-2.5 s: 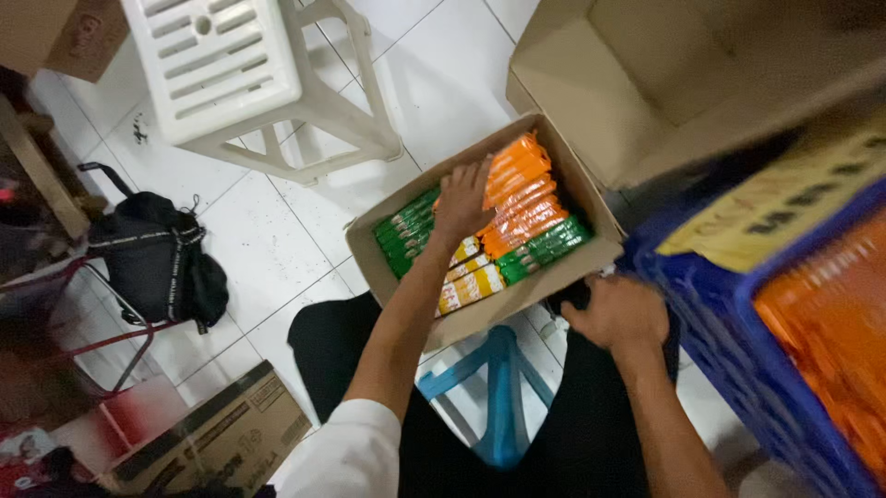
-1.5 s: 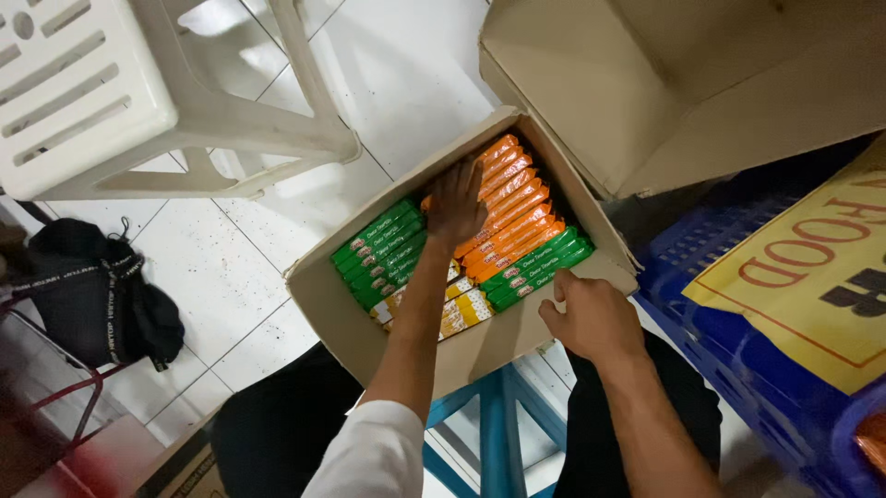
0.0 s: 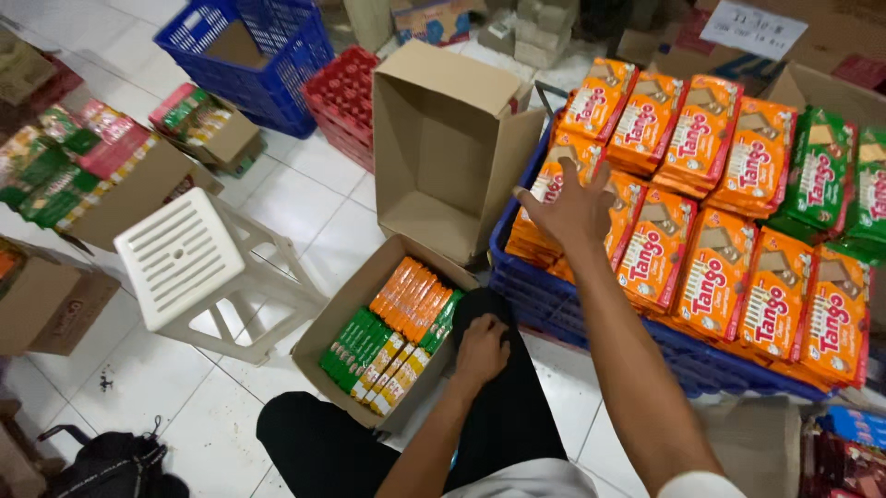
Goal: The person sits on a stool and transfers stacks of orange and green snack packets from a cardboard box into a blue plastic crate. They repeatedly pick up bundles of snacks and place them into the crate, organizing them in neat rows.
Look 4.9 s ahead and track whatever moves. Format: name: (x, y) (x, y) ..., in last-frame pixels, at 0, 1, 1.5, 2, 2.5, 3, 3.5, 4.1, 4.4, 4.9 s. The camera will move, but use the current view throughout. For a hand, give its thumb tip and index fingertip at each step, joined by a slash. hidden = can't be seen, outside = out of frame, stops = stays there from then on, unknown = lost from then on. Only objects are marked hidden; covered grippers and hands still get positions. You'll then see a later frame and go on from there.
stack of orange Tango wafer packets: (556, 187) (450, 230) (363, 273) (384, 330) (397, 371) (398, 370) (399, 366) (387, 375) stops
left hand: (508, 341)/(507, 330) (461, 212)/(442, 191) (374, 283)/(326, 252) (393, 357)/(368, 325) (398, 390)/(394, 362) (403, 375)/(396, 358) (401, 374)/(387, 364) (415, 339)/(412, 350) (452, 327)/(449, 318) (456, 322)/(468, 309)
right hand: (518, 196)/(562, 165) (455, 255)/(485, 200) (431, 280)/(433, 250) (456, 318)/(469, 294) (451, 314)/(464, 294) (449, 314)/(465, 294) (445, 311)/(464, 293) (457, 309)/(462, 299) (483, 264)/(488, 258) (559, 145)/(547, 118)

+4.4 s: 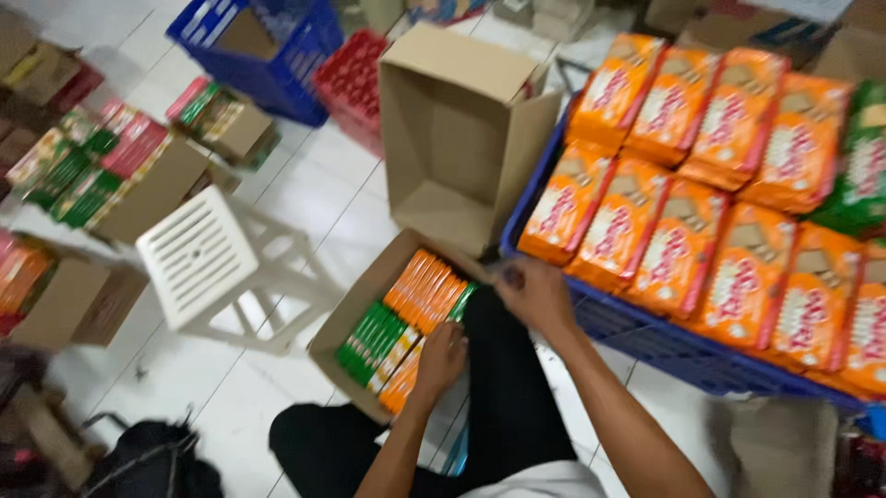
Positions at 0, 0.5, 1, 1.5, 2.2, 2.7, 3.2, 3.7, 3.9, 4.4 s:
stack of orange Tango wafer packets: (615, 89) (606, 94) (606, 92) (592, 102) (387, 293) (350, 335) (387, 344) (394, 356) (392, 354) (384, 358)
left hand: (466, 339)/(464, 330) (471, 333)/(483, 320) (478, 328)/(489, 313) (483, 299)/(488, 292) (378, 288)/(384, 289) (356, 354)/(334, 338) (389, 371)/(375, 337) (394, 381)/(383, 353) (396, 373)/(382, 355) (406, 375)/(381, 354)
right hand: (496, 277)/(502, 270) (578, 146)/(564, 116) (583, 120)/(578, 98) (593, 68)/(591, 61) (376, 375)/(356, 355) (459, 346)/(461, 312) (462, 336)/(482, 310) (458, 335)/(475, 308) stops

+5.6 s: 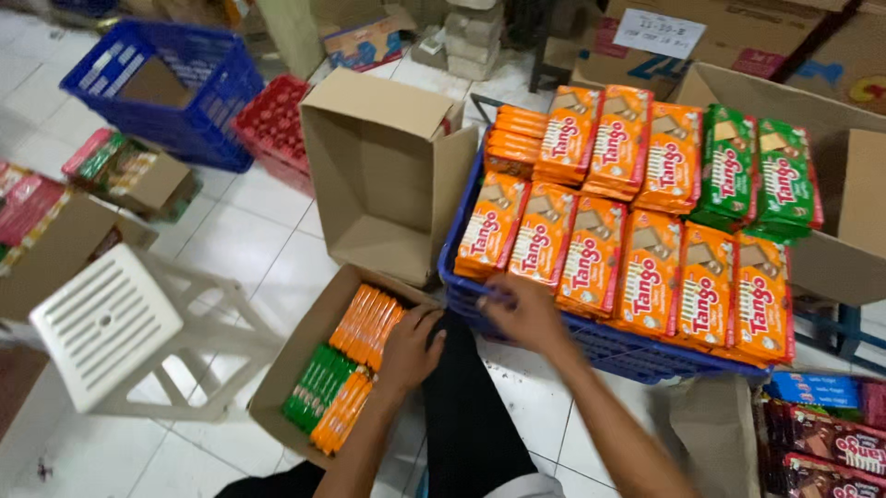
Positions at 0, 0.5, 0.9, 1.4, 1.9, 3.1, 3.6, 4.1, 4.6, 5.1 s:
stack of orange Tango wafer packets: (568, 133) (580, 107) (577, 108) (572, 111) (550, 137) (284, 342) (316, 378) (327, 385) (311, 389) (313, 391)
left hand: (445, 331)/(445, 311) (496, 277)/(501, 250) (495, 281)/(501, 252) (491, 285)/(500, 255) (479, 231)/(483, 225) (304, 373)/(277, 337) (337, 394)/(313, 375) (338, 413)/(324, 384) (359, 382)/(339, 364) (364, 392)/(346, 371)
right hand: (485, 306)/(485, 284) (546, 138)/(575, 126) (536, 140)/(589, 104) (540, 128)/(588, 99) (547, 162)/(583, 135) (403, 375)/(402, 340) (393, 361)/(407, 332) (394, 359)/(402, 326) (392, 354)/(400, 323) (395, 351)/(406, 321)

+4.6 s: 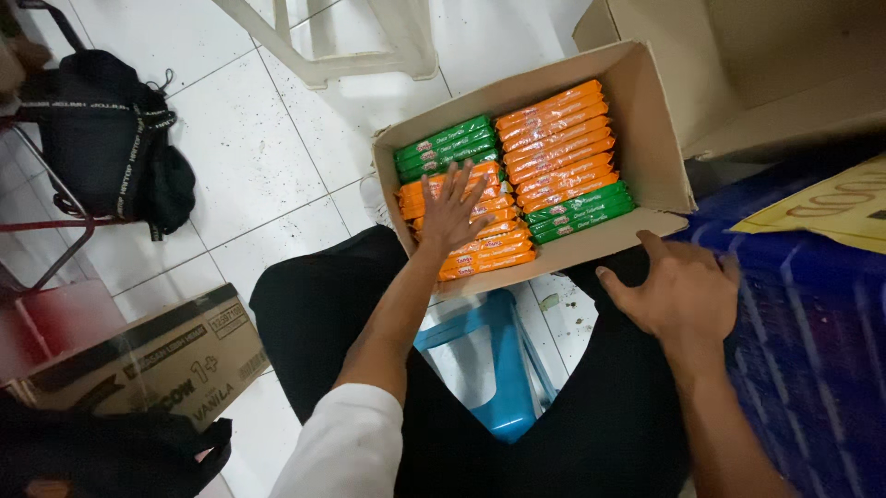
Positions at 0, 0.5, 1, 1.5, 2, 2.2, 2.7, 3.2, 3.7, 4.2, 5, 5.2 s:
stack of orange Tango wafer packets: outside outside outside outside outside outside outside outside outside outside outside (572, 118)
left hand: (494, 217)/(487, 174) (488, 227)/(486, 186) (503, 227)/(486, 217) (833, 412)/(866, 397) outside outside outside outside outside outside (722, 264)/(733, 106) (521, 168)/(527, 77)
right hand: (602, 272)/(644, 239) (604, 267)/(647, 238) (644, 269)/(677, 252) (791, 465)/(812, 434) outside outside outside outside outside outside (703, 281)/(872, 177) (620, 269)/(652, 217)

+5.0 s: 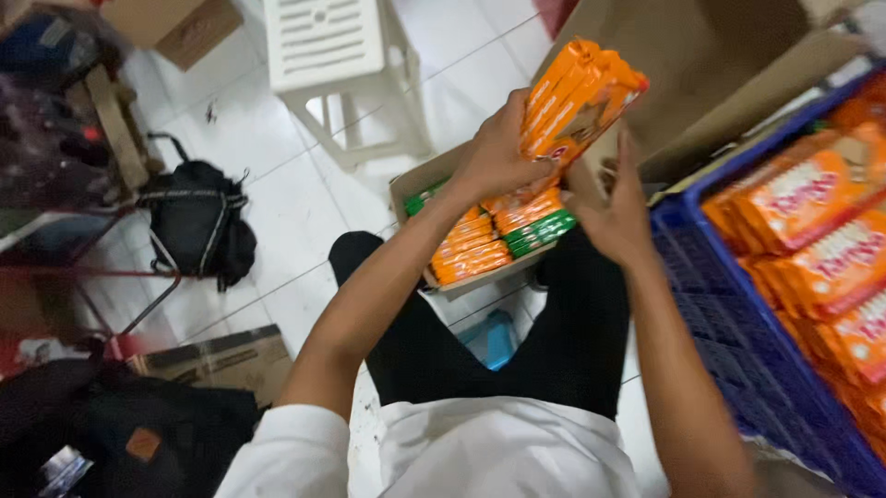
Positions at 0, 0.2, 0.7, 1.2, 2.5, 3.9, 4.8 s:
stack of orange Tango wafer packets: (574, 111) (496, 136) (443, 188) (440, 193) (431, 189) stops
open cardboard box of snack packets: (491, 219) (491, 219) (495, 199) (499, 205) (496, 197) (485, 199) (485, 199)
left hand: (551, 166)/(538, 102) (480, 177)/(474, 125) (446, 209)/(452, 176) (444, 213)/(441, 189) (457, 229)/(445, 208) (815, 316)/(832, 281) (813, 318)/(834, 283)
right hand: (566, 194)/(622, 130) (559, 240)/(575, 206) (556, 213)/(573, 206) (553, 221)/(564, 220) (559, 198)/(576, 208) outside outside

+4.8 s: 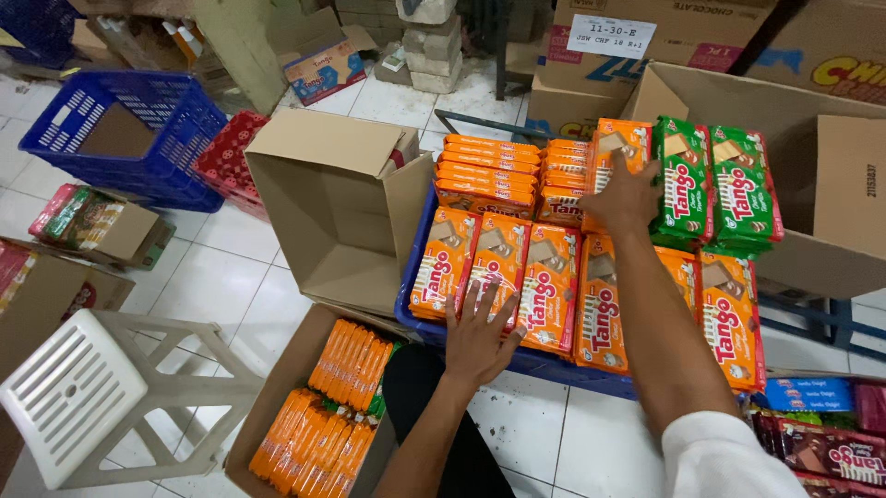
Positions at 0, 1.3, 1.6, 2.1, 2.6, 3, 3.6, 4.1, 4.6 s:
stack of orange Tango wafer packets: (617, 169) (330, 336) (301, 346) (330, 344) (324, 340) (319, 352) stops
left hand: (523, 329)/(516, 296) (345, 364)/(293, 321) (319, 377)/(283, 345) (339, 366)/(318, 340) (328, 362)/(311, 341) (358, 349)/(349, 331) (495, 342)/(492, 307) (521, 317)/(520, 284) (524, 317)/(519, 285)
right hand: (575, 200)/(616, 159) (357, 404)/(382, 311) (389, 393)/(394, 362) (380, 385)/(393, 365) (376, 379)/(389, 361) (385, 373)/(397, 358) (476, 416)/(469, 400) (635, 214)/(676, 193) (629, 201)/(660, 179)

